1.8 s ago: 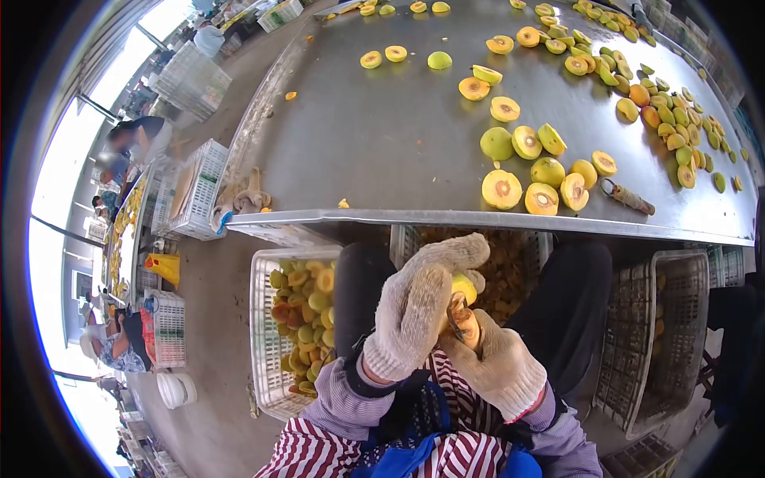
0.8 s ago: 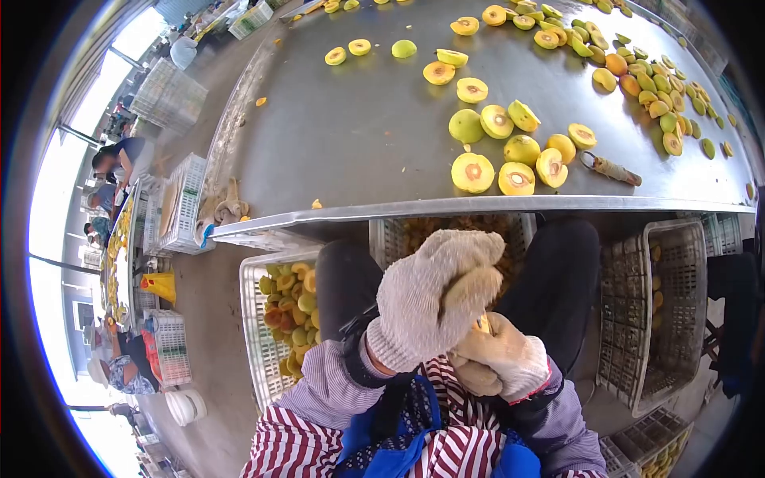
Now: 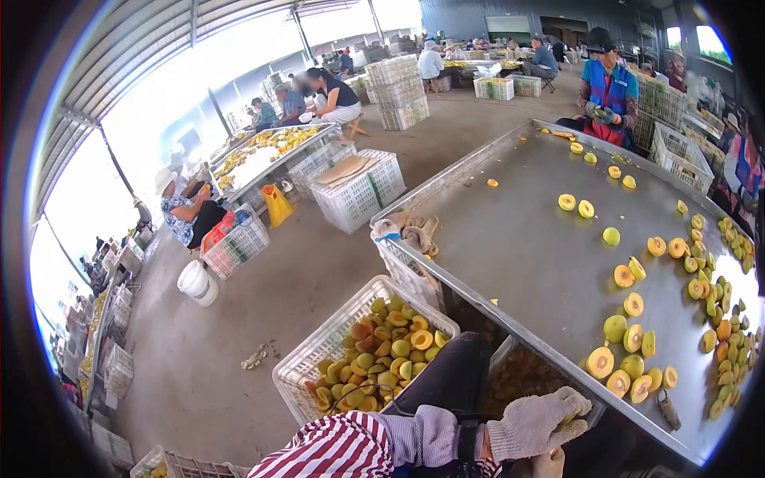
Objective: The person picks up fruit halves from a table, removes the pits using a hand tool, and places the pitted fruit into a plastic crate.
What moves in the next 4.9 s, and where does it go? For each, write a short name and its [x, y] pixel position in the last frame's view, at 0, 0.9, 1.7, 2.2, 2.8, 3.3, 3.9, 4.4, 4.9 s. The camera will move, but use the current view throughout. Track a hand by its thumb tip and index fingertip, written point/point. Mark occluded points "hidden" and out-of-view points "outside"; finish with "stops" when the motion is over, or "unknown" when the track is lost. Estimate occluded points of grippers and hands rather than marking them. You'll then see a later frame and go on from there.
pitting tool with metal loop: hidden [557, 446] [554, 453] [557, 450] [557, 451] [537, 436] [551, 431] [567, 434] [586, 443]
left hand: [580, 424]/[582, 406] [587, 421]/[585, 414] [588, 434]/[595, 421] [586, 439]/[590, 434] [576, 371]/[582, 392] [555, 421]/[574, 399] [600, 372]/[610, 354] [627, 380]/[633, 351] [623, 382]/[627, 367]
right hand: [536, 443]/[519, 446] [541, 438]/[532, 441] [533, 450]/[528, 456] [543, 454]/[538, 458] [534, 464]/[535, 470] [523, 437]/[524, 433] [536, 439]/[545, 438] [554, 437]/[555, 434] [571, 441]/[569, 440]

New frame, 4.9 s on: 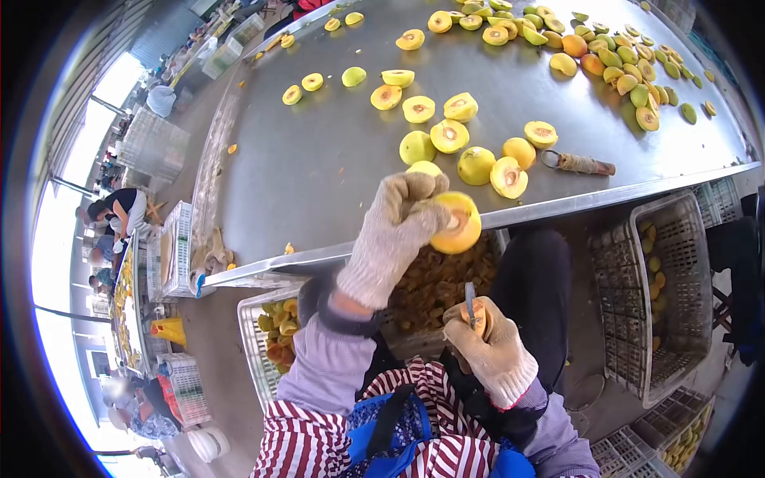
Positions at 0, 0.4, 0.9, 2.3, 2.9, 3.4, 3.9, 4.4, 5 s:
pitting tool with metal loop: [475, 312] [452, 322] [439, 331] [457, 350] [455, 352] [454, 350] [437, 325] [449, 318] [434, 339]
yellow peach half: [454, 222] [418, 301] [427, 300] hidden [433, 315] [461, 320] hidden hidden hidden
yellow peach half: [423, 174] [423, 174] [423, 174] [423, 174] [423, 174] [423, 174] [423, 174] [434, 186] [419, 296]
left hand: [444, 213]/[436, 190] [384, 267]/[426, 260] [394, 297]/[414, 270] [482, 315]/[477, 282] [459, 311]/[480, 294] [437, 279]/[476, 276] [300, 273]/[290, 262] [440, 180]/[426, 161] [437, 300]/[426, 260]
right hand: [446, 330]/[450, 324] [424, 343]/[442, 332] [418, 347]/[439, 343] [441, 369]/[451, 377] [440, 371]/[440, 376] [444, 382]/[435, 381] [417, 346]/[418, 343] [431, 335]/[434, 323] [422, 346]/[438, 335]

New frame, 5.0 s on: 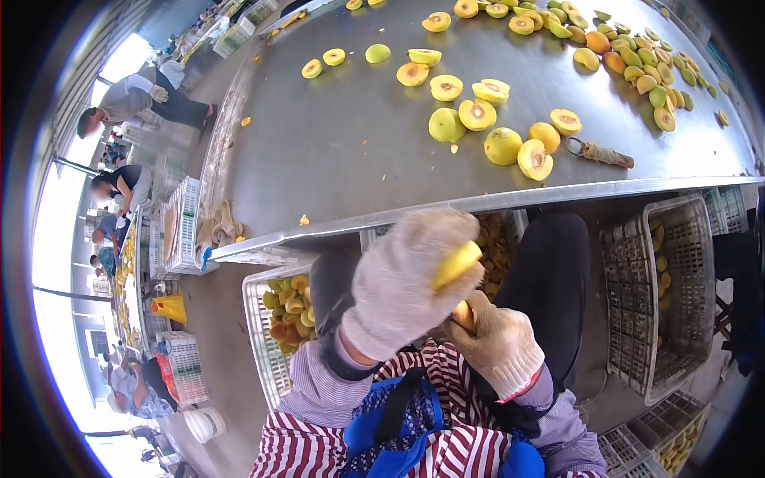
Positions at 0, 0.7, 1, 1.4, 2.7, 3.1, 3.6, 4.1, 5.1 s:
pitting tool with metal loop: [461, 314] [447, 316] [446, 316] [446, 316] [452, 315] [456, 323] [471, 331] [507, 294] [465, 320]
yellow peach half: [457, 264] [452, 252] [473, 272] [433, 245] [420, 291] [454, 297] [458, 294] [460, 291] [459, 281]
left hand: [473, 270]/[468, 226] [467, 254]/[457, 221] [480, 273]/[473, 241] [448, 230]/[443, 218] [383, 243]/[438, 246] [435, 281]/[456, 270] [488, 278]/[479, 261] [464, 286]/[460, 260] [448, 285]/[452, 250]
right hand: [449, 321]/[466, 311] [438, 327]/[456, 319] [446, 330]/[463, 323] [442, 330]/[456, 317] [437, 333]/[450, 325] [439, 340]/[455, 330] [446, 339]/[447, 329] [482, 303]/[478, 300] [437, 338]/[436, 329]

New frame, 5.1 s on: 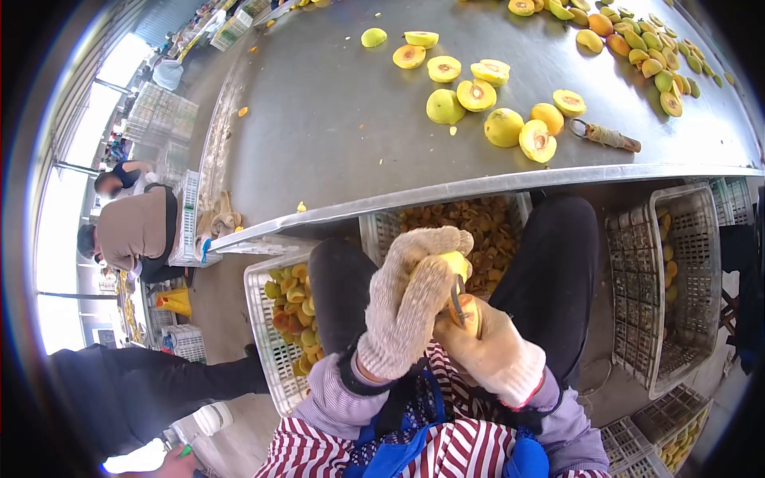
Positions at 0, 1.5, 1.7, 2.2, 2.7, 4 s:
pitting tool with metal loop: [464, 310] [467, 310] [477, 314] [484, 317] [476, 322] [469, 335]
yellow peach half: [453, 269] [430, 279] [436, 280] [449, 281] [463, 282] [483, 312]
left hand: [443, 273]/[448, 235] [457, 270]/[456, 237] [489, 272]/[483, 241] [507, 274]/[506, 251] [493, 281]/[500, 254] [497, 280]/[499, 271]
right hand: [434, 329]/[434, 319] [437, 330]/[437, 332] [450, 333]/[449, 341] [455, 339]/[461, 347] [454, 343]/[461, 350] [442, 360]/[449, 371]

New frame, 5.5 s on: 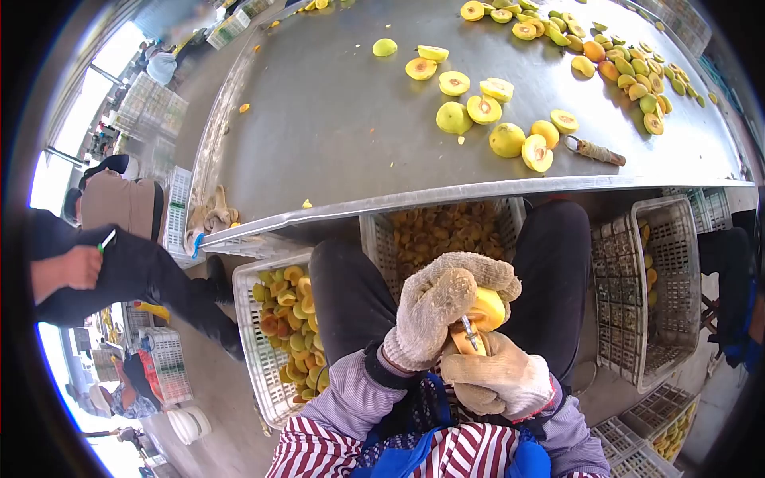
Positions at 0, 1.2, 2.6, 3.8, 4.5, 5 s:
pitting tool with metal loop: [470, 338] [459, 302] [552, 256] [457, 313] [451, 319] [470, 332]
yellow peach half: [564, 121] [564, 121] hidden [396, 278] [435, 298] [413, 284]
left hand: [462, 288]/[498, 273] [422, 330]/[393, 229] [570, 132]/[578, 122] [398, 265]/[411, 239] [398, 297]/[433, 248] [474, 265]/[478, 262]
right hand: [444, 365]/[450, 375] [449, 310]/[466, 302] [527, 259]/[529, 257] [435, 339]/[451, 314] [430, 342]/[456, 334] [435, 353]/[438, 346]

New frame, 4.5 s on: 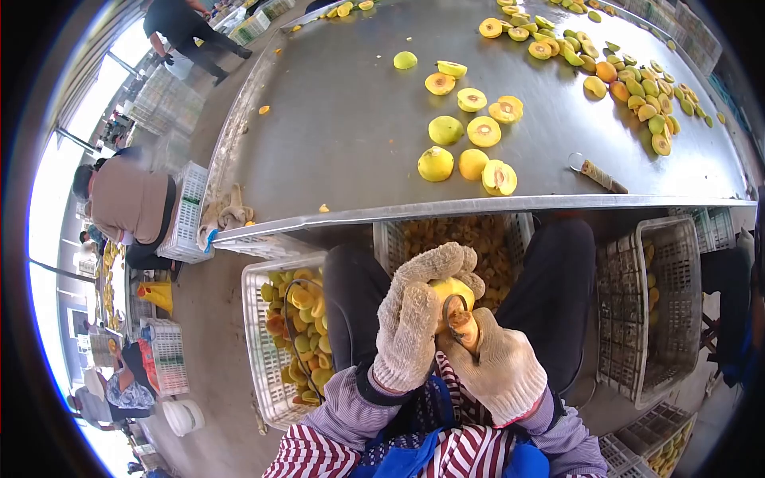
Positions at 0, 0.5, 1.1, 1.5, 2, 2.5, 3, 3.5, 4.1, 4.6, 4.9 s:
pitting tool with metal loop: [461, 323] [478, 336] [498, 328] [469, 305] [524, 284] [518, 279] [501, 290] [505, 292] [550, 271] [537, 282] [510, 289]
yellow peach half: [452, 299] [438, 282] [425, 267] hidden hidden hidden hidden hidden hidden hidden hidden
yellow peach half: [498, 178] [498, 178] [498, 178] [498, 178] [503, 178] [513, 225] [511, 251] [512, 258] [507, 257] [501, 272] [491, 254]
left hand: [418, 297]/[450, 255] [488, 270]/[490, 269] [387, 218]/[424, 232] [260, 333]/[247, 317] [499, 178]/[491, 146] [501, 199]/[516, 201] [487, 234]/[510, 224] [494, 229]/[520, 230] [509, 253]/[506, 224] [514, 278]/[506, 240] [479, 233]/[492, 220]
right hand: [441, 343]/[466, 337] [445, 354]/[447, 349] [486, 361]/[483, 367] [457, 331]/[468, 340] [504, 302]/[497, 303] [497, 294]/[508, 285] [483, 302]/[504, 298] [486, 306]/[499, 296] [523, 279]/[525, 279] [505, 290]/[525, 267] [488, 310]/[500, 296]

